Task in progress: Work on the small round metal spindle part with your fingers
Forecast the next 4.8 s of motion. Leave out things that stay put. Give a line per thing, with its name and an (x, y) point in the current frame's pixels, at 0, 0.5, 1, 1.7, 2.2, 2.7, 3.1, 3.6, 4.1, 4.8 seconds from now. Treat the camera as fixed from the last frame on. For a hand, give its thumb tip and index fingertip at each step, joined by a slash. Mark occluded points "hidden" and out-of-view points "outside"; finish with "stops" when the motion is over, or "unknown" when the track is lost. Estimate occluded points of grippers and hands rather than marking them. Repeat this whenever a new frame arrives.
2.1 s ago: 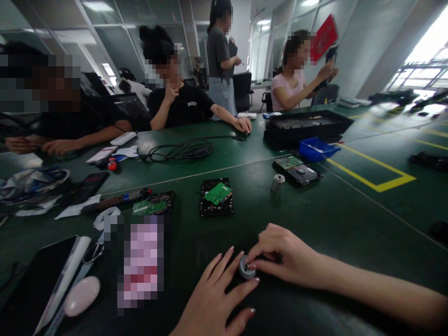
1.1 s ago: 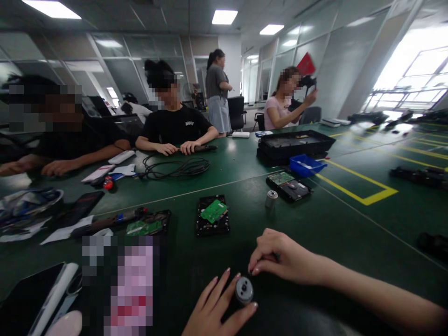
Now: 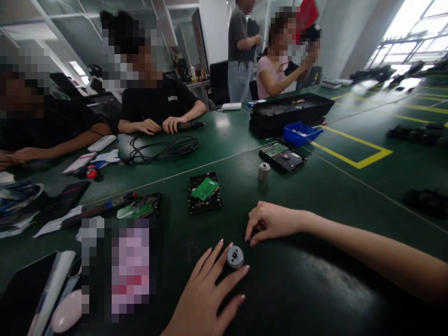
right hand: (253, 246)/(247, 241) (235, 259)/(230, 255) (234, 259)/(226, 255) (234, 258)/(230, 258) (239, 228)/(235, 228) (250, 251)/(241, 242) (242, 245)/(238, 241) (236, 255)/(228, 254) (236, 258)/(230, 258) (236, 259)/(233, 257)

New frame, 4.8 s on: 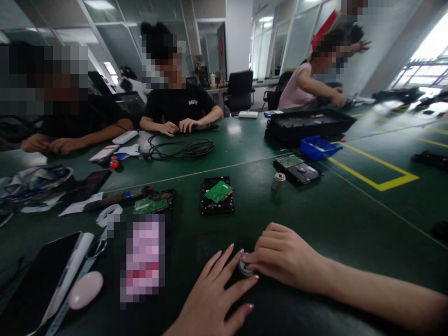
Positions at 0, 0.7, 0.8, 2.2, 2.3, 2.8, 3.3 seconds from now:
right hand: (251, 265)/(246, 262) (255, 238)/(251, 239) (255, 240)/(254, 243) (249, 262)/(247, 263) (249, 262)/(248, 264) (248, 266)/(248, 265) (252, 246)/(248, 245)

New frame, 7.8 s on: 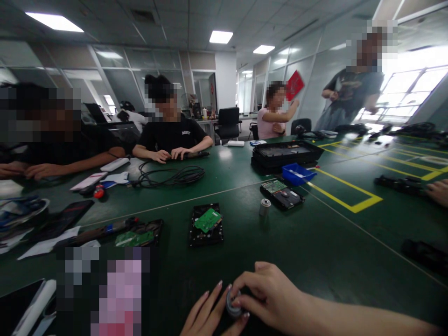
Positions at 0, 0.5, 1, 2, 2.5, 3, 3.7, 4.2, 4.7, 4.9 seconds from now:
right hand: (235, 299)/(230, 298) (237, 289)/(234, 287) (237, 278)/(239, 276) (235, 298)/(232, 299) (234, 302)/(230, 301) (235, 301)/(230, 300) (247, 290)/(244, 282) (239, 278)/(237, 274) (235, 300)/(232, 298) (235, 302)/(230, 297)

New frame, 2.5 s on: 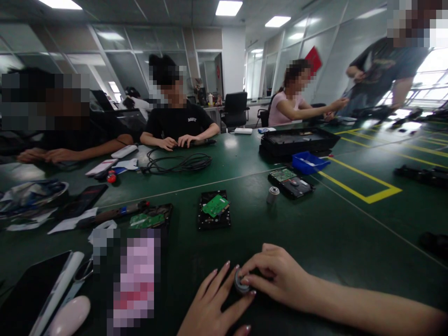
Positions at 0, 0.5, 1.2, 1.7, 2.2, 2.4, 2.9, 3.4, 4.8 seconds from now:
right hand: (242, 280)/(238, 279) (243, 280)/(238, 278) (254, 270)/(250, 263) (247, 260)/(244, 256) (244, 279)/(240, 276) (243, 280)/(239, 276) (241, 282)/(238, 279) (248, 255)/(244, 255) (244, 284)/(238, 281)

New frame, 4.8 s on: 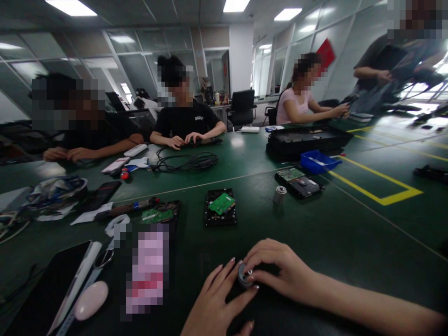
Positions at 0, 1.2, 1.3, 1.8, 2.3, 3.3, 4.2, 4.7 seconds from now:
left hand: (237, 313)/(257, 286) (244, 317)/(261, 287) (245, 318)/(261, 289) (239, 308)/(254, 285) (240, 308)/(254, 283) (249, 329)/(262, 292) (247, 323)/(261, 291) (245, 316)/(259, 288)
right hand: (249, 278)/(244, 276) (249, 279)/(249, 277) (250, 278)/(250, 277) (256, 252)/(256, 250) (259, 260)/(258, 257) (250, 272)/(248, 274) (261, 235)/(259, 235) (260, 252)/(257, 248)

